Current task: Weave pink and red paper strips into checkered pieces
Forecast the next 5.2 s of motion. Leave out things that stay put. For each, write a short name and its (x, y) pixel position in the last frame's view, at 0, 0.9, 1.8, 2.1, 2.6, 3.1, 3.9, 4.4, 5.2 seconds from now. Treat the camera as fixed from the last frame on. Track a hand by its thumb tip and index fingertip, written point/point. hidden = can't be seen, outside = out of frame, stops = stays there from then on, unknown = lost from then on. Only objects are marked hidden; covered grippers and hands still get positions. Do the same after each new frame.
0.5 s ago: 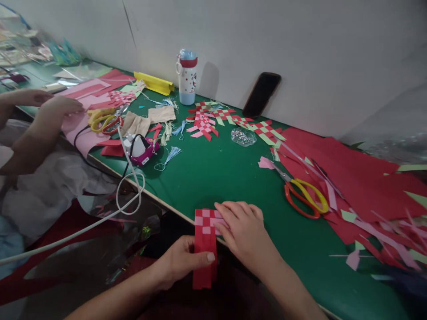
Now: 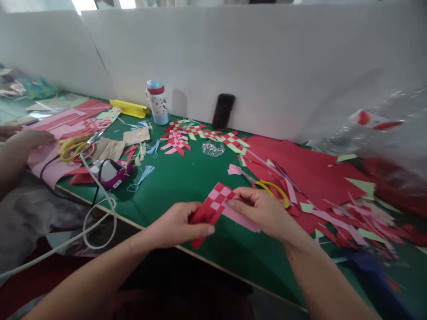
pink and red woven paper piece: (220, 206) (246, 200) (242, 202) (242, 203) (236, 189) (229, 173) (231, 179) stops
left hand: (214, 229)/(207, 225) (235, 201)/(224, 203) (233, 204)/(223, 205) (233, 205)/(223, 206) (236, 189)/(233, 193) (227, 173)/(225, 172) (227, 172)/(229, 177) (226, 170)/(223, 178) (224, 169)/(220, 177)
right hand: (226, 200)/(232, 210) (250, 191)/(258, 203) (248, 192)/(252, 202) (247, 192)/(251, 203) (263, 185)/(262, 179) unknown

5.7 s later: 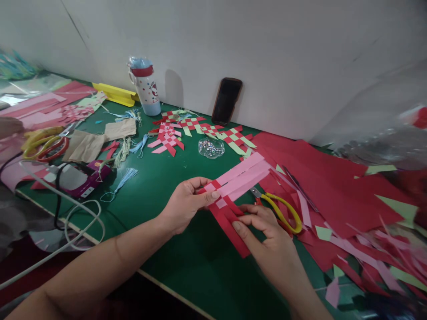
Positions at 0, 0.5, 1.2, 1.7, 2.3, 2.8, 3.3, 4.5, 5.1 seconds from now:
pink and red woven paper piece: (227, 196) (228, 197) (237, 216) (239, 234) (265, 235) (235, 211) (244, 222) (233, 221) (228, 218)
left hand: (222, 192)/(217, 188) (221, 192)/(217, 189) (230, 204)/(222, 200) (238, 214)/(228, 218) (223, 189)/(227, 223) (229, 201)/(230, 208) (238, 226)/(241, 218) (231, 207)/(222, 210) (232, 210)/(225, 204)
right hand: (235, 220)/(234, 224) (239, 221)/(238, 229) (257, 214)/(248, 210) (242, 215)/(238, 220) (265, 230)/(263, 231) (279, 219)/(271, 209) (257, 210)/(251, 220) (238, 213)/(239, 225) (251, 208)/(249, 207)

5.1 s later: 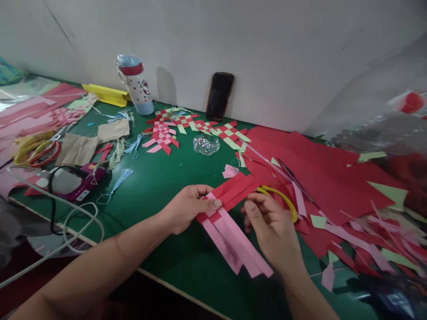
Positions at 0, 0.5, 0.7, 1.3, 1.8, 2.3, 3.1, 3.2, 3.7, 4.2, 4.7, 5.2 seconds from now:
pink and red woven paper piece: (224, 212) (229, 229) (246, 217) (196, 270) (176, 286) (179, 261) (178, 239) (178, 238) (176, 242) (180, 243) (181, 259) (184, 256)
left hand: (227, 204)/(221, 198) (214, 178)/(222, 191) (212, 183)/(221, 191) (189, 249)/(195, 212) (181, 238)/(187, 200) (177, 223)/(185, 211) (170, 214)/(176, 208) (169, 214)/(175, 208) (171, 221)/(173, 203) (180, 235)/(177, 200) (173, 305)/(187, 248) (168, 287)/(183, 242)
right hand: (246, 201)/(244, 201) (240, 218)/(233, 215) (252, 207)/(242, 206) (273, 249)/(268, 227) (195, 244)/(189, 229) (207, 267)/(198, 252) (191, 259)/(193, 254) (190, 259)/(193, 254) (188, 260)/(192, 264) (202, 267)/(205, 261) (260, 275)/(259, 258) (231, 279)/(224, 263)

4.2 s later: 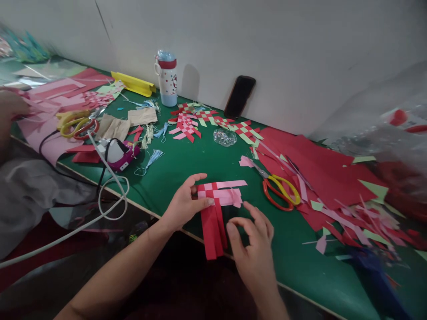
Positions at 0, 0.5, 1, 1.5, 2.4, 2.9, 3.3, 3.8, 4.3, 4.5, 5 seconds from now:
pink and red woven paper piece: (215, 205) (215, 217) (216, 217) (218, 210) (223, 215) (223, 215) (223, 215) (218, 214) (221, 223) (233, 210) (240, 161)
scissors with red and yellow handles: (273, 184) (273, 184) (273, 184) (273, 184) (273, 184) (273, 184) (273, 184) (270, 183) (296, 177) (315, 179) (271, 201)
left hand: (214, 200)/(206, 177) (206, 251)/(215, 214) (201, 240)/(211, 210) (207, 255)/(213, 213) (323, 298)/(330, 293) (271, 286)/(271, 302) unknown
right hand: (232, 224)/(230, 224) (276, 233)/(273, 223) (253, 235)/(246, 225) (215, 258)/(210, 232) outside/(366, 268) outside (305, 211)/(301, 201) (282, 196)/(279, 179) (289, 186)/(301, 167) (304, 186)/(308, 161) (265, 199)/(262, 185)

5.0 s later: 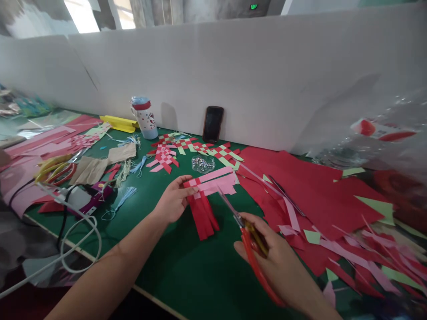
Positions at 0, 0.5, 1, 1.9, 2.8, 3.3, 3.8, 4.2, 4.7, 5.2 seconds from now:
pink and red woven paper piece: (206, 194) (206, 195) (209, 196) (209, 196) (207, 194) (208, 195) (208, 196) (203, 197) (210, 214) (202, 187)
scissors with red and yellow handles: (248, 238) (237, 234) (235, 232) (232, 230) (232, 231) (232, 231) (232, 231) (243, 226) (249, 221) (241, 234)
left hand: (199, 186)/(192, 176) (199, 189)/(193, 180) (203, 191)/(196, 184) (204, 192)/(198, 188) (205, 192)/(197, 187) (206, 193)/(198, 187) (205, 193)/(198, 188) (199, 187)/(192, 187) (205, 204)/(200, 189) (200, 192)/(193, 178)
right hand: (236, 239)/(237, 217) (231, 240)/(232, 219) (231, 237)/(231, 218) (230, 235)/(229, 216) (229, 236)/(228, 217) (229, 236)/(228, 216) (230, 236)/(229, 217) (235, 230)/(240, 212) (239, 224)/(246, 206) (232, 237)/(234, 217)

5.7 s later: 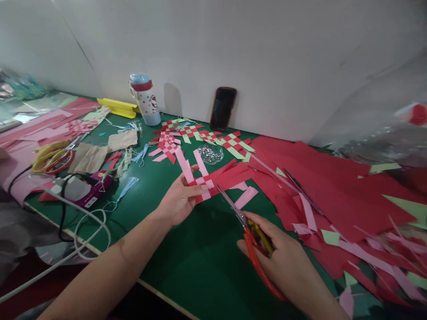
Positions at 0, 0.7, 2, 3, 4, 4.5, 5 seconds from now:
scissors with red and yellow handles: (250, 233) (247, 232) (245, 230) stops

